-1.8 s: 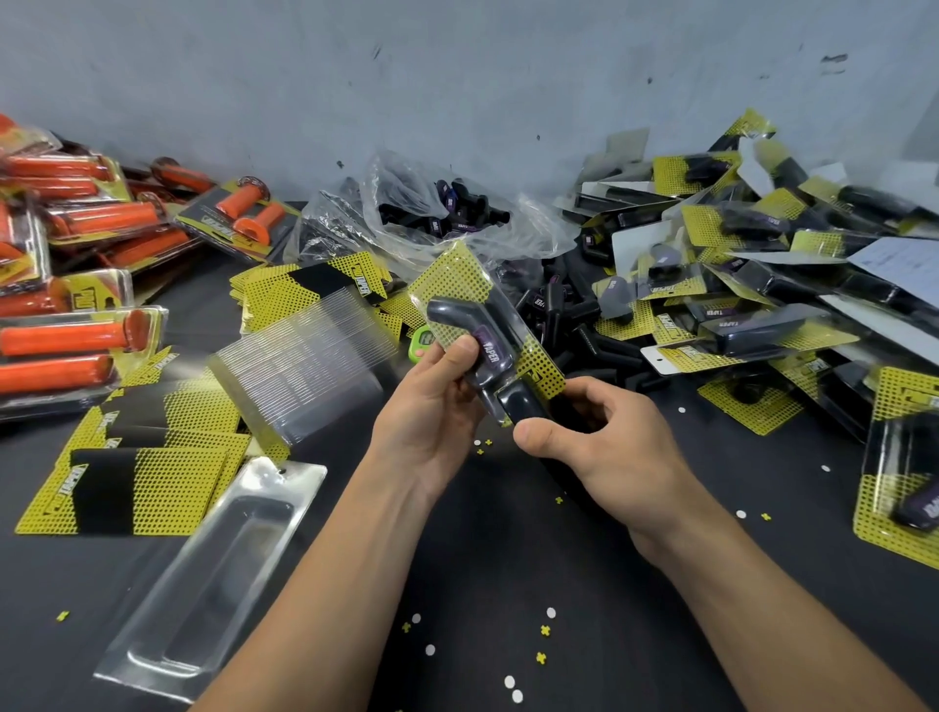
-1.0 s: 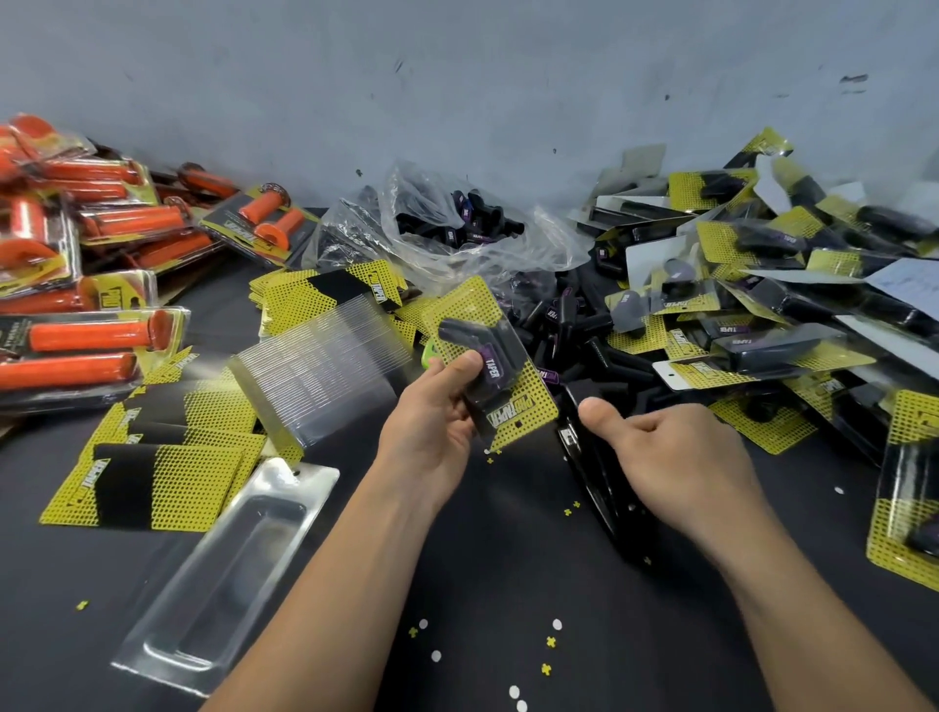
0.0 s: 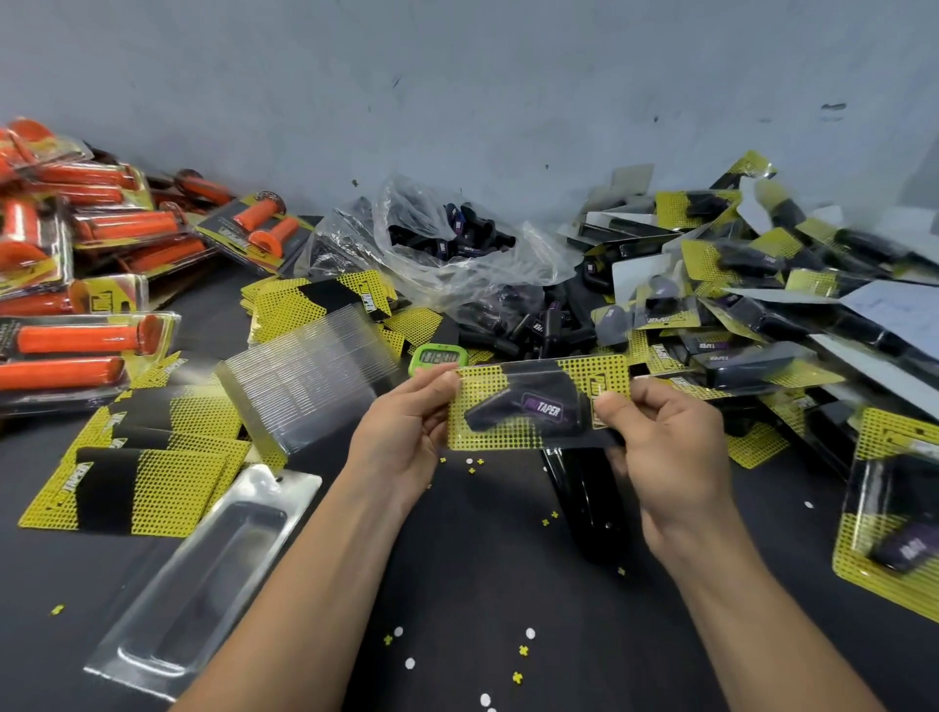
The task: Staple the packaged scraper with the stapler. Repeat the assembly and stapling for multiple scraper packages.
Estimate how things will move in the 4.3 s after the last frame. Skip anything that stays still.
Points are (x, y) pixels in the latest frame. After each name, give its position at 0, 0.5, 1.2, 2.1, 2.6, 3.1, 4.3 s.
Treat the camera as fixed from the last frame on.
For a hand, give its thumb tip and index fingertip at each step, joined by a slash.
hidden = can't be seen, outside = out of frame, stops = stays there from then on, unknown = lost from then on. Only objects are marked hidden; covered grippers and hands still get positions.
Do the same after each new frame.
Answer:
packaged black scraper on yellow card: (538, 402) (555, 391) (552, 396) (867, 313) stops
large clear blister tray: (205, 580) (205, 580) (205, 580) (205, 580) (194, 555) (336, 496) (318, 478)
black angled scraper: hidden hidden hidden (500, 381) (477, 394) (490, 395) (504, 382)
left hand: (460, 385)/(468, 371) (474, 404)/(476, 380) (517, 426)/(530, 410) (298, 382)/(318, 378) (227, 487)/(244, 470) (345, 394)/(340, 403) (506, 419)/(495, 360)
right hand: (594, 392)/(587, 395) (599, 402)/(601, 415) (585, 417)/(596, 435) (477, 440)/(460, 395) (458, 448)/(456, 451) (496, 430)/(486, 404) (507, 426)/(486, 411)

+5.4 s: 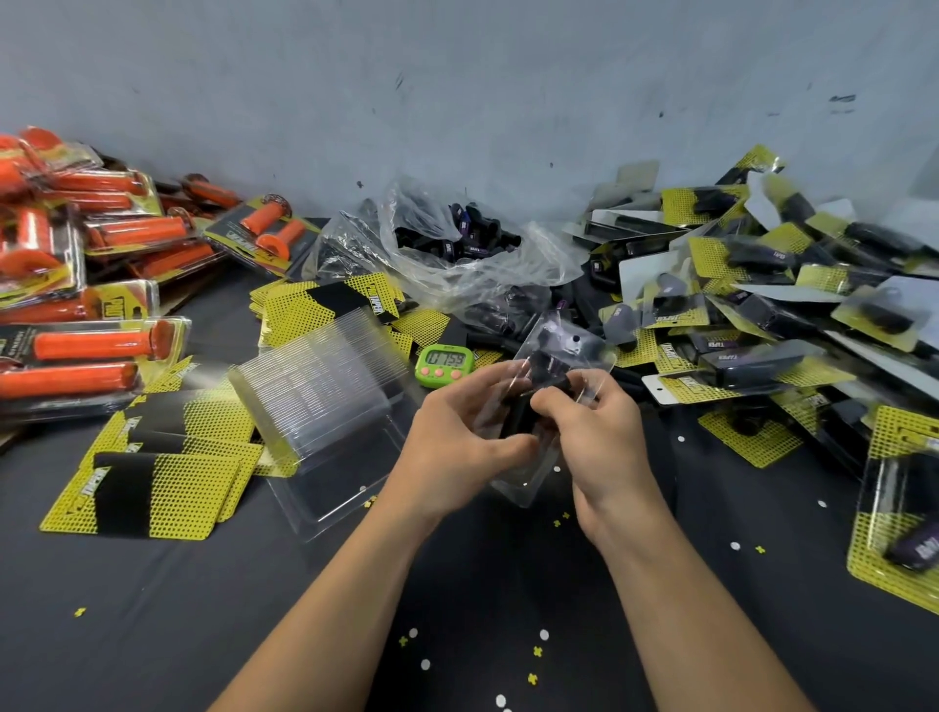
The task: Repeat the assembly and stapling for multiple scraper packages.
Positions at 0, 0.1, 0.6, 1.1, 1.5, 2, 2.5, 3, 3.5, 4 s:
small clear blister shell: (543, 411) (544, 409) (525, 387) (525, 383) (481, 436) (510, 443) (489, 445) (487, 448) (516, 436) (508, 413)
black angled scraper: (531, 393) (529, 395) (525, 378) (521, 380) (502, 413) (537, 384) (492, 450) (490, 448) (526, 436) (496, 397)
left hand: (527, 440)/(529, 361) (518, 438)/(527, 359) (502, 399)/(488, 365) (487, 397)/(489, 369) (479, 391)/(501, 387) (478, 401)/(498, 401) (476, 403)/(495, 398) (486, 403)/(502, 398) (503, 437)/(506, 387) (471, 391)/(468, 348)
right hand: (531, 395)/(545, 382) (532, 395)/(547, 382) (534, 389)/(556, 379) (555, 377)/(601, 320) (499, 434)/(489, 395) (562, 402)/(544, 365) (526, 446)/(491, 431) (502, 418)/(511, 461) (557, 397)/(556, 356) (508, 419)/(537, 384)

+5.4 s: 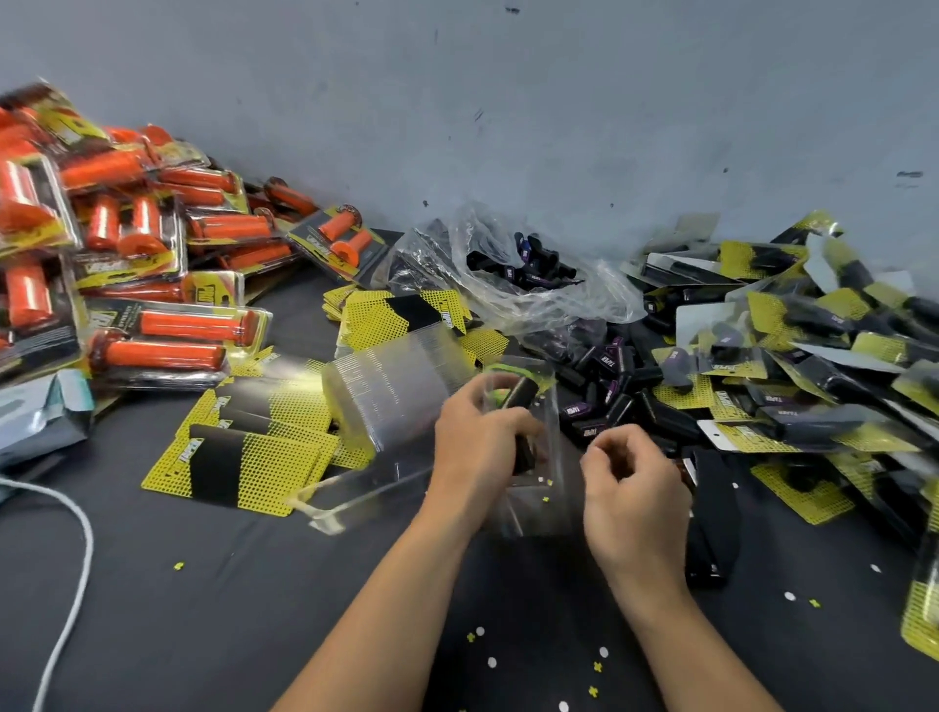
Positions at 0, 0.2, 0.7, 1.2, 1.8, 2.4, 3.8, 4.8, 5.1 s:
small clear blister shell: (525, 448) (511, 420) (402, 311) (381, 299) (376, 306) (390, 280) (510, 374) (554, 404) (543, 392)
black angled scraper: (519, 418) (506, 387) (400, 306) (381, 301) (371, 299) (387, 264) (507, 377) (541, 394) (532, 387)
yellow backing card with white back: hidden hidden hidden hidden hidden (467, 252) (521, 492) (634, 417) (605, 451)
bunch of yellow and black backing cards: (406, 314) (406, 314) (406, 314) (406, 314) (408, 294) (456, 243) (537, 500) (623, 543) (623, 543)
left hand: (531, 435)/(534, 388) (512, 393)/(528, 350) (408, 309)/(405, 269) (380, 302)/(383, 272) (375, 303)/(371, 269) (395, 268)/(398, 233) (513, 381)/(513, 344) (548, 402)/(541, 361) (560, 391)/(561, 378)
right hand: (591, 448)/(585, 460) (540, 462)/(533, 465) (454, 314)/(421, 297) (407, 338)/(417, 321) (405, 339)/(425, 304) (465, 274)/(502, 260) (493, 482)/(535, 461) (665, 455)/(659, 430) (634, 462)/(617, 458)

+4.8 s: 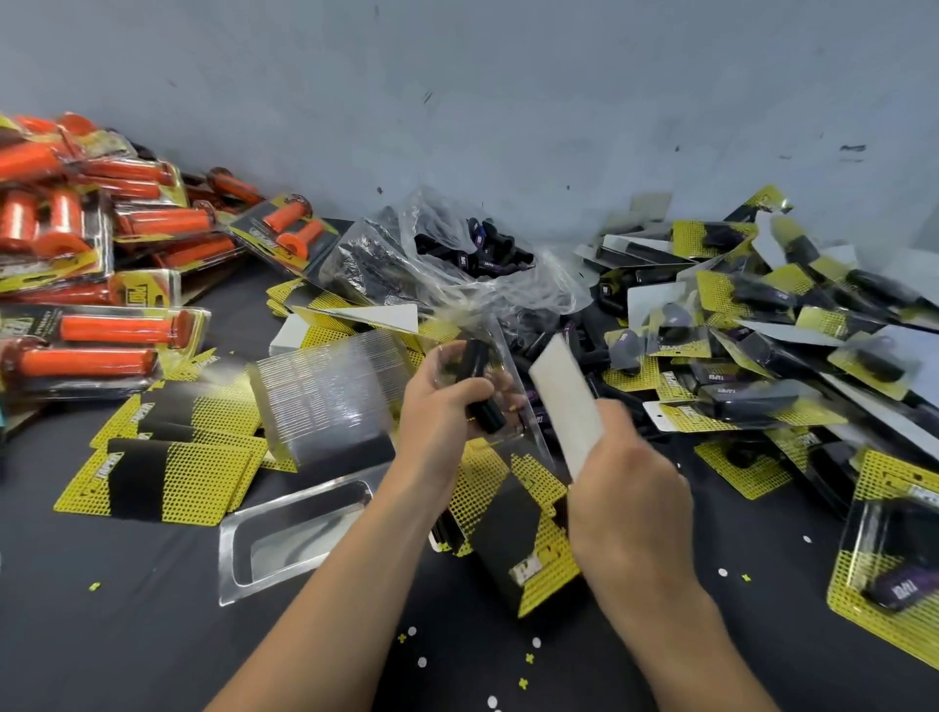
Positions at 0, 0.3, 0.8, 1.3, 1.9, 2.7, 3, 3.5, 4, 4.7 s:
small clear blister shell: (491, 393) (480, 382) (463, 363) (512, 375) (534, 371) (540, 373) (521, 396) (524, 410) (500, 393) (525, 401)
black angled scraper: (478, 385) (469, 378) (454, 367) (501, 369) (531, 379) (537, 376) (530, 380) (518, 386) (506, 393) (520, 390)
yellow backing card with white back: (566, 404) (534, 440) (516, 479) (541, 516) (551, 502) (544, 485) (532, 432) (525, 412) (494, 393) (525, 401)
left hand: (484, 392)/(478, 350) (497, 380)/(500, 367) (468, 378)/(460, 345) (519, 391)/(498, 341) (496, 394)/(501, 386) (524, 470)/(524, 354) (496, 396)/(495, 367) (499, 372)/(490, 387) (535, 392)/(532, 397) (516, 386)/(524, 386)
right hand: (597, 440)/(591, 416) (565, 450)/(542, 447) (560, 472)/(564, 505) (533, 453)/(535, 458) (560, 437)/(551, 453) (559, 422)/(566, 482) (536, 439)/(535, 445) (536, 432)/(526, 451) (501, 475)/(509, 467) (541, 448)/(544, 459)

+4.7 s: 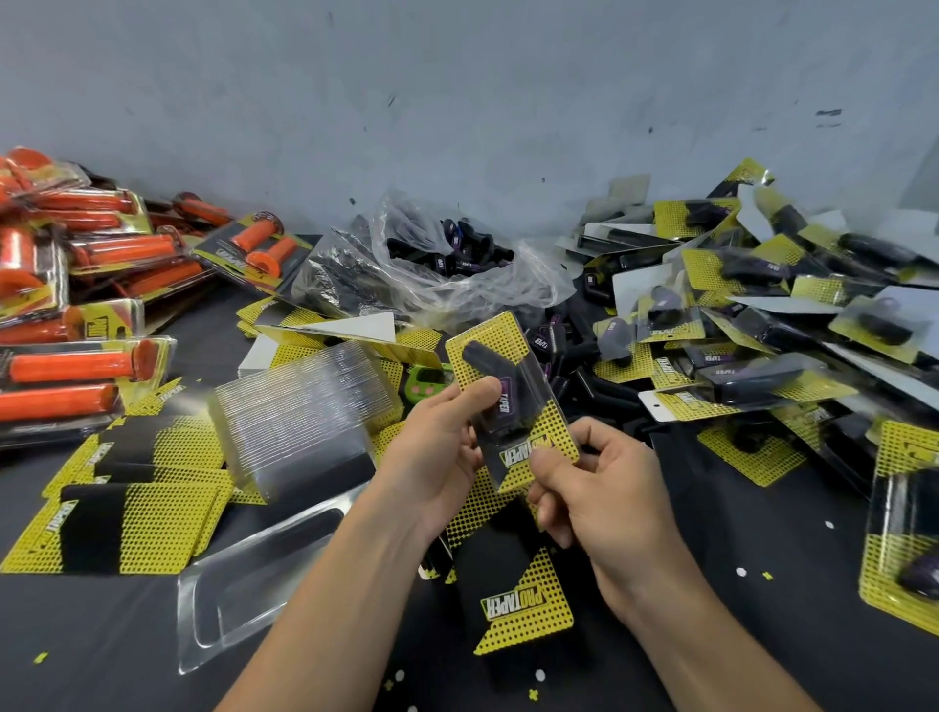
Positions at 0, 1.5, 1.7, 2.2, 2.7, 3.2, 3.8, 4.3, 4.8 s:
black stapler: hidden (579, 465) (593, 455) (571, 484) (600, 476) (551, 483) (556, 485) (562, 494) (598, 489)
small clear blister shell: (511, 401) (467, 388) (470, 387) (468, 386) (464, 384) (490, 363) (500, 376) (500, 377) (482, 378)
black angled scraper: (503, 389) (465, 377) (468, 375) (470, 377) (463, 374) (481, 363) (496, 372) (496, 371) (481, 367)
yellow backing card with white back: (511, 401) (467, 388) (470, 387) (468, 386) (464, 384) (490, 363) (500, 376) (500, 377) (482, 378)
left hand: (499, 385)/(509, 385) (470, 379)/(463, 374) (474, 381)/(465, 375) (473, 377)/(442, 366) (466, 377)/(451, 377) (493, 377)/(497, 354) (500, 382)/(507, 366) (498, 382)/(505, 365) (485, 374)/(477, 361)
right hand: (532, 450)/(535, 463) (568, 490)/(575, 410) (569, 473)/(592, 410) (535, 483)/(575, 467) (581, 544)/(588, 445) (534, 549)/(525, 456) (534, 523)/(521, 466) (539, 516)/(522, 468) (575, 506)/(543, 469)

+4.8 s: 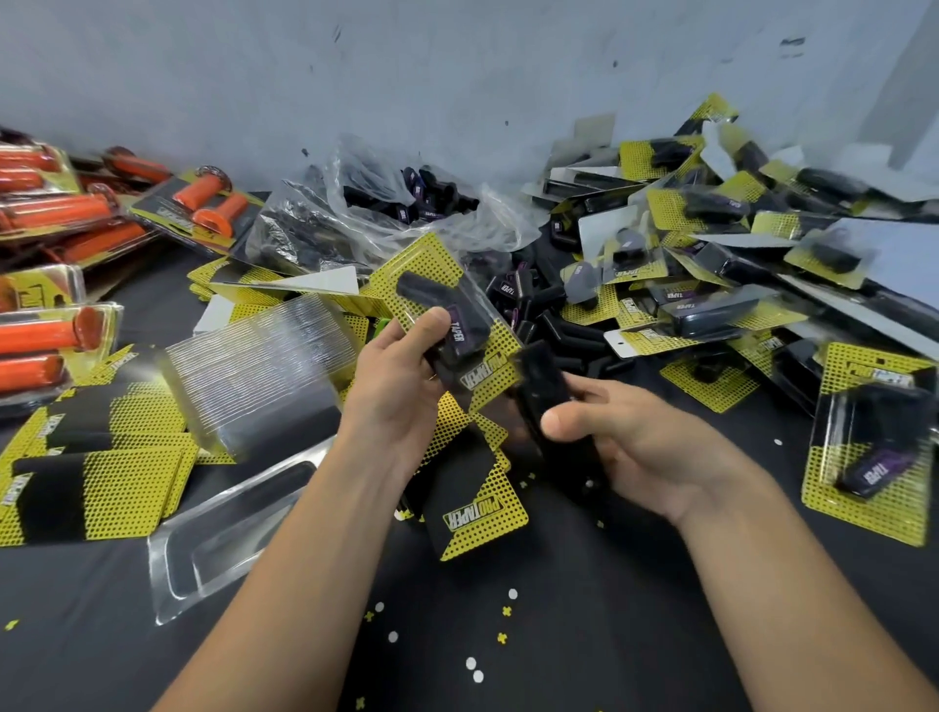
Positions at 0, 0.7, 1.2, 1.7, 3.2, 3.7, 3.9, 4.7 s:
black stapler: (560, 418) (531, 407) (509, 398) stops
stack of clear blister shells: (260, 373) (260, 373) (260, 373) (260, 373) (250, 351) (253, 354) (279, 351) (227, 376)
small clear blister shell: (446, 323) (485, 333) (501, 365) (620, 274) (610, 285) stops
black angled scraper: (445, 311) (476, 324) (488, 359) (623, 267) (610, 279) stops
yellow backing card with white back: (446, 323) (485, 333) (501, 365) (620, 274) (610, 288) stops
bunch of yellow and black backing cards: (462, 477) (462, 477) (462, 477) (462, 477) (432, 473) (424, 448) (425, 452) (436, 446)
left hand: (449, 319)/(442, 309) (471, 325)/(490, 321) (429, 299)/(443, 318) (436, 307)/(458, 317) (329, 342)/(322, 294) (293, 419)/(300, 369) (312, 391)/(277, 309) (186, 433)/(199, 395)
right hand: (540, 437)/(510, 407) (499, 380)/(510, 410) (527, 402)/(538, 425) (643, 312)/(622, 340) (403, 515)/(407, 409) (422, 524)/(399, 472) (419, 538)/(403, 484) (314, 507)/(295, 479)

